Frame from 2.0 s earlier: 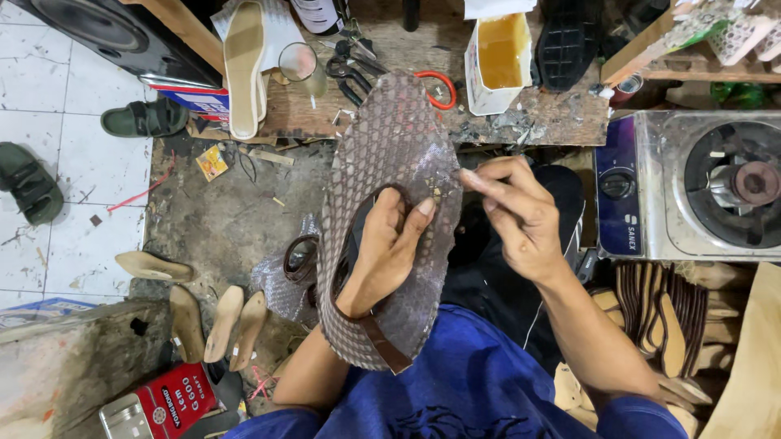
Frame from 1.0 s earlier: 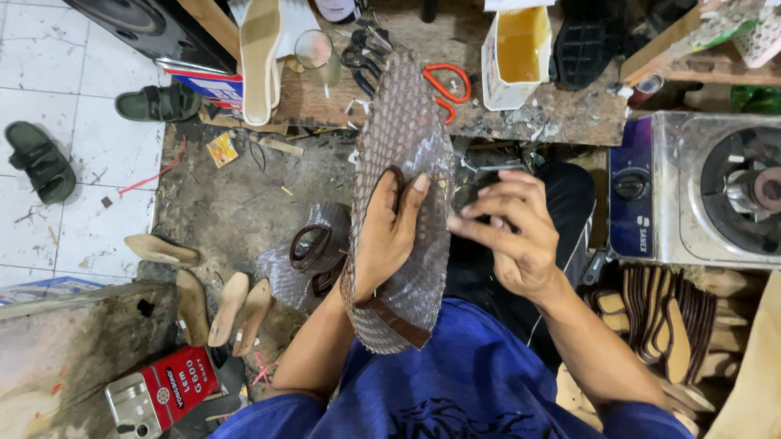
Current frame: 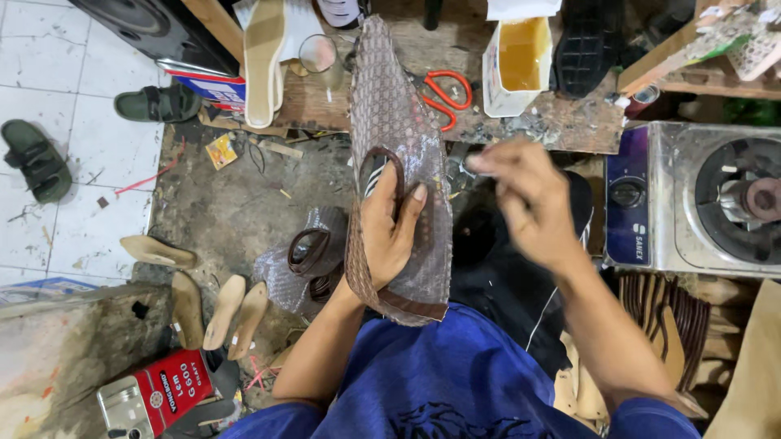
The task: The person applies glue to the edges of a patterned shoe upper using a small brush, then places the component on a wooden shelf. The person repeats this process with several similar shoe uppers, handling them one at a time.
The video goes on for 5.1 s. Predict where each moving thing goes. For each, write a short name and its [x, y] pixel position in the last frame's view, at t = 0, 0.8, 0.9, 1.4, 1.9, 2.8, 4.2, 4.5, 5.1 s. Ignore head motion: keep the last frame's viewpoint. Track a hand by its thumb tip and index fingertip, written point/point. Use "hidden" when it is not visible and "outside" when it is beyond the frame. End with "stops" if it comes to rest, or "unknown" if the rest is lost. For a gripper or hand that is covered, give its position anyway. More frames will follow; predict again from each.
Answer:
brown patterned shoe upper: [398, 177] [396, 179] [395, 177] [391, 178] [357, 164] hidden hidden hidden hidden
left hand: [421, 192]/[414, 182] [411, 183]/[398, 152] [411, 185]/[402, 152] [400, 179]/[389, 159] [413, 173]/[389, 147] unknown
right hand: [511, 184]/[480, 162] [482, 227]/[450, 220] [480, 231]/[451, 215] [481, 245]/[450, 241] [456, 256]/[564, 173] [632, 190]/[738, 144] [618, 213]/[696, 173] [572, 210]/[637, 164] [493, 206]/[542, 173]

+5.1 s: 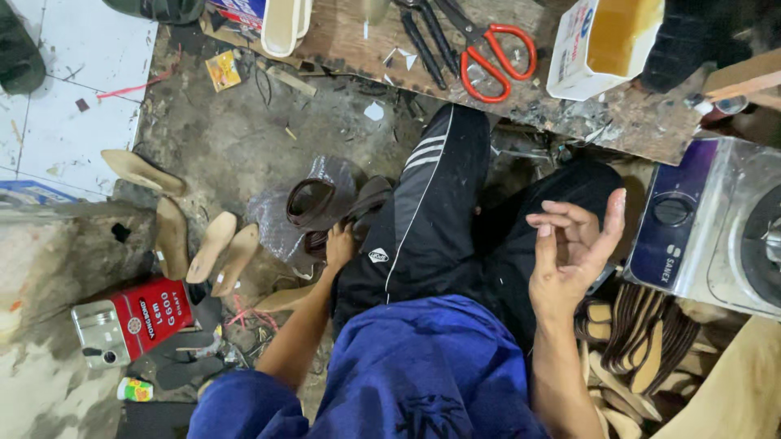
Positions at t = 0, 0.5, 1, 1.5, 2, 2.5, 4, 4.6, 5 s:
stack of brown patterned shoe uppers: [320, 195] [313, 186] [368, 130] [436, 72] [431, 73] [437, 64] stops
brown patterned shoe upper: hidden hidden hidden hidden hidden [458, 183] [538, 244] [385, 216] [417, 259]
left hand: [358, 218]/[354, 194] [310, 188]/[301, 176] [341, 197]/[330, 173] [386, 119]/[354, 87] [386, 133]/[369, 98] [362, 184]/[371, 163] [411, 197]/[444, 202] [461, 242]/[468, 212] [466, 226]/[476, 201]
right hand: [546, 224]/[621, 200] [520, 216]/[586, 189] [502, 225]/[561, 186] [523, 255]/[584, 223] [519, 251]/[577, 215] [530, 247]/[645, 217] [602, 255]/[708, 203] [577, 236]/[725, 151] [489, 237]/[573, 161]

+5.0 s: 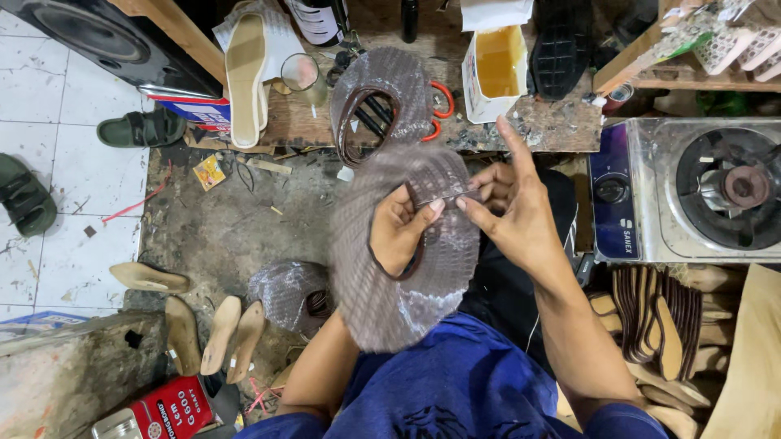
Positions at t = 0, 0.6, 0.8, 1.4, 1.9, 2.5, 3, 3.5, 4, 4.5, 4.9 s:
brown patterned shoe upper: [405, 244] [359, 196] [357, 176] [375, 157] [396, 180] [411, 248] [401, 287] [389, 270] [349, 279] [420, 261] [412, 266]
left hand: [439, 204]/[442, 183] [418, 209]/[419, 195] [413, 211]/[412, 194] [421, 212]/[425, 189] [419, 221]/[422, 193] [411, 215]/[413, 198] [402, 208]/[400, 178] [388, 190]/[388, 172] [372, 176]/[384, 160] [407, 179]/[409, 159] [408, 189]/[400, 161]
right hand: [460, 208]/[503, 125] [515, 113]/[517, 61] [518, 96]/[496, 56] [492, 187]/[462, 161] [491, 210]/[459, 196] [488, 217]/[447, 203] [486, 217]/[445, 208] [511, 161]/[480, 145] [522, 95]/[497, 63] [500, 177]/[470, 158] [485, 209]/[457, 199]

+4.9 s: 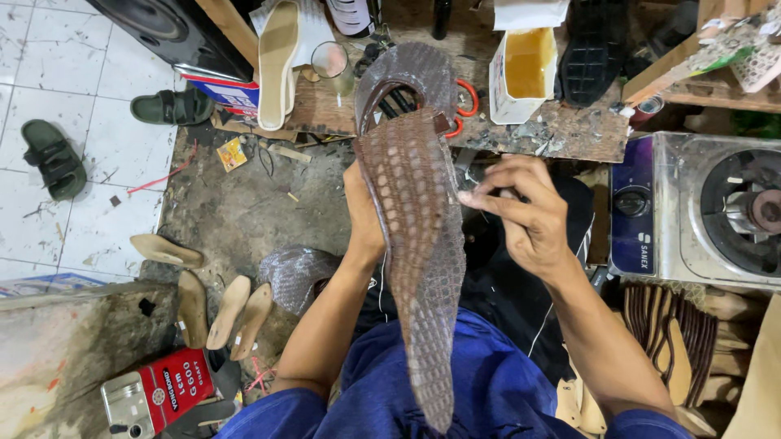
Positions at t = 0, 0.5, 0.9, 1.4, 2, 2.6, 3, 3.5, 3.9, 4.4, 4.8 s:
brown patterned shoe upper: [415, 250] [412, 244] [402, 246] [413, 210] [391, 227] [399, 226] [387, 221] [365, 214] [346, 218] [357, 226] [380, 213]
left hand: [417, 174]/[412, 146] [413, 178]/[397, 142] [384, 163]/[382, 145] [440, 197]/[437, 181] [411, 203]/[419, 186] [423, 201]/[434, 178] [409, 192]/[422, 173] [389, 183]/[397, 163] [397, 201]/[379, 149] [409, 210]/[414, 225] [426, 199]/[443, 192]
right hand: [492, 200]/[464, 186] [491, 207]/[455, 201] [490, 216]/[453, 210] [465, 197]/[498, 124] [537, 109]/[516, 84] [515, 194]/[458, 175] [508, 219]/[457, 193] [508, 231]/[460, 200] [520, 174]/[494, 154] [513, 89]/[521, 82] [552, 186]/[468, 178]

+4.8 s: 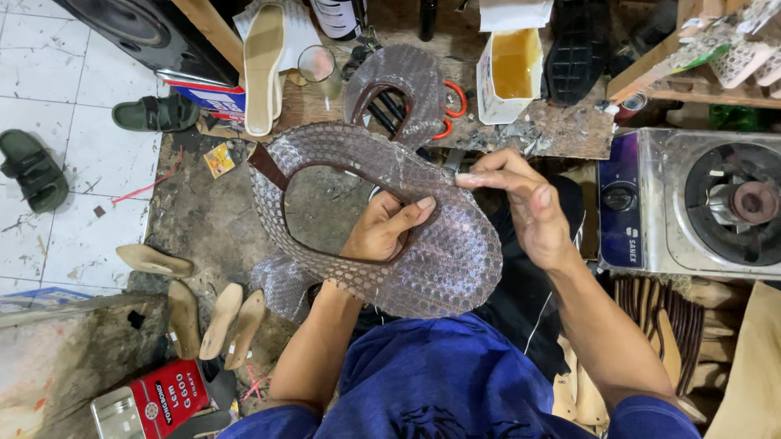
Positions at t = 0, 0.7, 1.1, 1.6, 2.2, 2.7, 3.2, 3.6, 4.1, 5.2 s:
brown patterned shoe upper: [378, 219] [360, 253] [345, 261] [348, 259] [346, 247] [352, 258] [360, 250] [357, 249] [361, 226] [379, 234]
left hand: [424, 204]/[441, 196] [424, 227]/[432, 208] [414, 225]/[428, 204] [399, 213]/[411, 198] [400, 225]/[413, 207] [398, 221]/[409, 197] [414, 212]/[422, 175] [396, 203]/[406, 181] [384, 190]/[396, 180] [430, 200]/[429, 225]
right hand: [553, 189]/[466, 182] [485, 221]/[485, 179] [502, 207]/[467, 196] [501, 209]/[467, 195] [533, 140]/[511, 110] [535, 128]/[511, 114] [495, 193]/[468, 179] [491, 204]/[461, 189] [518, 172]/[487, 159] [495, 205]/[466, 190]

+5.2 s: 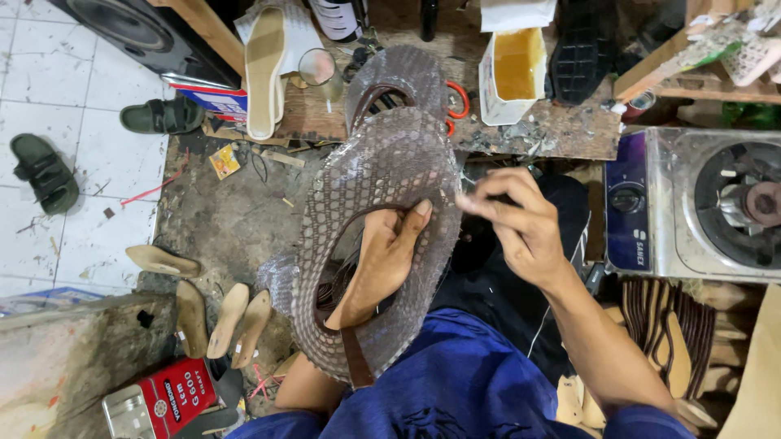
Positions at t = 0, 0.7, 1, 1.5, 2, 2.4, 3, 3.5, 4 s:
brown patterned shoe upper: [377, 241] [377, 241] [376, 239] [364, 213] [379, 200] [380, 204] [387, 199] stops
left hand: [428, 207]/[427, 232] [412, 198]/[423, 203] [407, 197]/[414, 203] [421, 224]/[421, 195] [428, 209]/[422, 186] [424, 204]/[410, 199] [411, 206]/[397, 178] [403, 198]/[388, 173] [396, 196]/[378, 169]
right hand: [494, 213]/[463, 198] [476, 225]/[449, 215] [478, 227]/[444, 229] [540, 108]/[519, 66] [504, 193]/[477, 171] [495, 216]/[465, 200] [482, 223]/[447, 220] [479, 233]/[441, 224] [475, 246]/[438, 245]

